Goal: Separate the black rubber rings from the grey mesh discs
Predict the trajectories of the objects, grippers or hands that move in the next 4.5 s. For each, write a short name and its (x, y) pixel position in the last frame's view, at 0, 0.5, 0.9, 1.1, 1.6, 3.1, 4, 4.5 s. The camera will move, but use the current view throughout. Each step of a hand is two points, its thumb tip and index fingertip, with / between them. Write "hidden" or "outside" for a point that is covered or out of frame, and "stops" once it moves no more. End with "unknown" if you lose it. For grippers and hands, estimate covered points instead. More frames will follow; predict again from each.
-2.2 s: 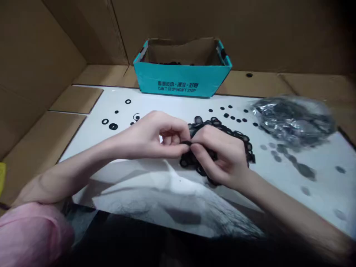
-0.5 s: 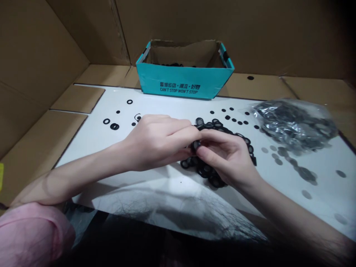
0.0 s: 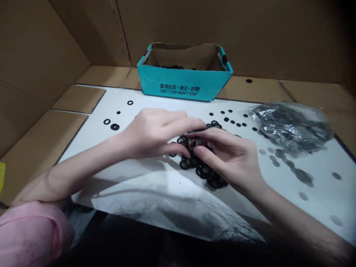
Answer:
black rubber ring: (115, 127) (115, 126) (116, 124) (115, 119) (118, 113) (183, 145) (187, 144) (191, 140)
grey mesh disc: hidden hidden hidden hidden (286, 160) (190, 150) (189, 142) (191, 139)
left hand: (194, 147)/(196, 128) (117, 127)/(113, 123) (117, 125)/(114, 122) (119, 120)/(118, 119) (119, 114)/(119, 115) (183, 150)/(179, 145) (192, 149)/(185, 148) (195, 145)/(189, 148)
right hand: (194, 147)/(190, 138) (219, 142)/(208, 138) (225, 142)/(218, 134) (242, 145)/(238, 136) (286, 168)/(288, 162) (191, 150)/(200, 160) (189, 142)/(193, 156) (192, 139)/(196, 153)

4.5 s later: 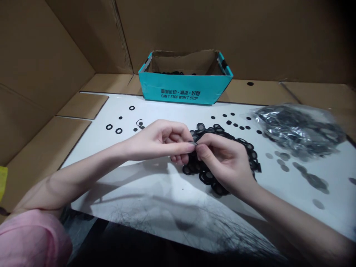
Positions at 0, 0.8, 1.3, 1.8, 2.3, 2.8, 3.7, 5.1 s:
black rubber ring: (192, 145) (195, 144) (193, 141) (192, 144) (192, 143) (186, 148) (192, 143) (193, 145)
left hand: (197, 150)/(191, 152) (197, 149)/(189, 150) (196, 146)/(190, 149) (195, 152)/(190, 155) (194, 149)/(188, 150) (187, 157)/(181, 156) (195, 149)/(189, 152) (196, 154)/(190, 153)

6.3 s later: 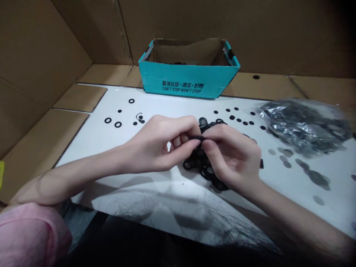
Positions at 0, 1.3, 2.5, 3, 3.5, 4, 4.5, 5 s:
black rubber ring: (199, 139) (200, 144) (200, 144) (198, 134) (201, 144) (203, 141) (201, 152) (203, 150)
grey mesh disc: hidden hidden hidden (198, 135) (201, 144) (203, 141) (201, 152) (203, 150)
left hand: (198, 142)/(194, 148) (203, 152)/(209, 143) (203, 139)/(190, 142) (199, 133)/(184, 144) (213, 146)/(204, 150) (202, 146)/(190, 149) (200, 154)/(190, 155) (197, 150)/(193, 154)
right hand: (202, 141)/(201, 148) (199, 143)/(192, 141) (196, 137)/(199, 142) (194, 143)/(199, 134) (195, 146)/(195, 137) (205, 140)/(198, 131) (203, 149)/(191, 143) (203, 156)/(207, 156)

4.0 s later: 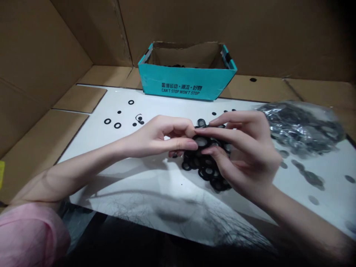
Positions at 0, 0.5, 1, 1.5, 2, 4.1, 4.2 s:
black rubber ring: (201, 142) (198, 152) (200, 151) (197, 156) (196, 152) hidden hidden
grey mesh disc: (201, 142) (198, 152) (200, 151) (198, 151) (196, 152) hidden hidden
left hand: (199, 147)/(188, 150) (198, 155)/(188, 155) (195, 151)/(191, 154) (190, 158)/(187, 166) (191, 152)/(189, 160) (125, 120)/(124, 115) (121, 125)/(120, 120)
right hand: (203, 142)/(196, 133) (201, 150)/(188, 144) (200, 157)/(204, 157) (198, 158)/(204, 168) (201, 157)/(202, 162) unknown

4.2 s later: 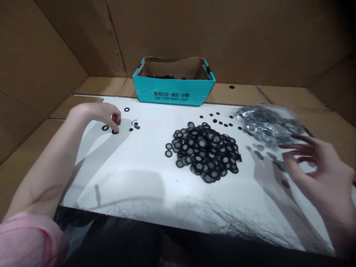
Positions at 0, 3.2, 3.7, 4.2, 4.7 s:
black rubber ring: (115, 131) hidden (135, 122) (179, 146) (184, 147)
grey mesh disc: hidden (267, 158) (277, 148) (187, 150) (185, 148)
right hand: (282, 156)/(290, 135) (268, 163)/(269, 161) (269, 151)/(278, 146) (189, 149)/(195, 143) (186, 148)/(184, 150)

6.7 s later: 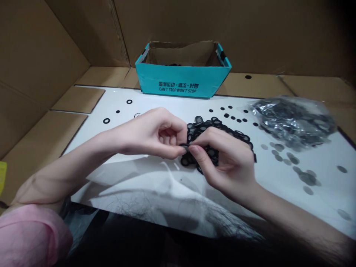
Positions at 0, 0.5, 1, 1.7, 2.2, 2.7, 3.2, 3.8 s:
black rubber ring: (185, 147) (191, 139) (183, 150) (192, 145) (189, 150) (193, 142) (192, 141) (188, 144)
grey mesh disc: (186, 148) (192, 140) hidden hidden (189, 153) hidden hidden hidden
left hand: (185, 154)/(178, 154) (193, 146)/(189, 148) (181, 155)/(179, 158) (193, 152)/(186, 153) (189, 154)/(184, 157) (192, 150)/(188, 152) (188, 147)/(188, 151) (185, 150)/(181, 152)
right hand: (192, 145)/(195, 158) (194, 141)/(200, 157) (189, 149)/(196, 163) (193, 152)/(199, 162) (192, 150)/(199, 163) (197, 145)/(199, 157) (197, 145)/(198, 156) (193, 146)/(192, 155)

